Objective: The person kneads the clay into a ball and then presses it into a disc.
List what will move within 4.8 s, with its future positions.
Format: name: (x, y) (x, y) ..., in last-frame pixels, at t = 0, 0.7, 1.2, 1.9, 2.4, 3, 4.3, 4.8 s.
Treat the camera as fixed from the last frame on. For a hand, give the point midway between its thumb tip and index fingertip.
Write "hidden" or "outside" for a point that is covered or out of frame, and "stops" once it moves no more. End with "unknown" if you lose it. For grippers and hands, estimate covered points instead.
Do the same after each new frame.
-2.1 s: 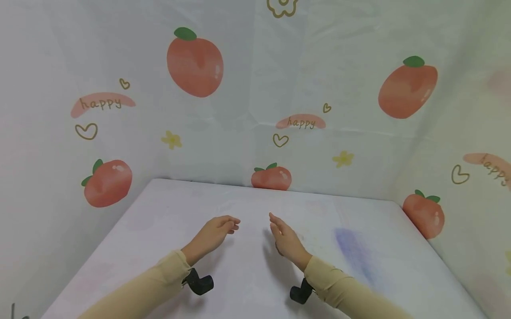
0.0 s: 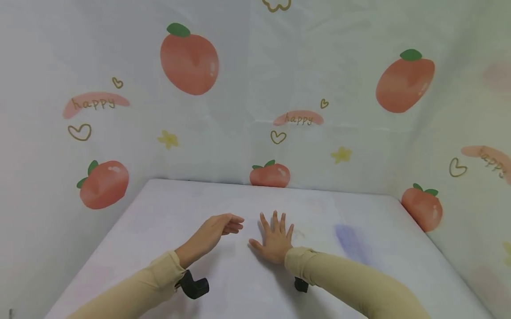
left hand: (236, 219) (237, 214) (234, 212) (231, 209) (228, 207) (229, 209) stops

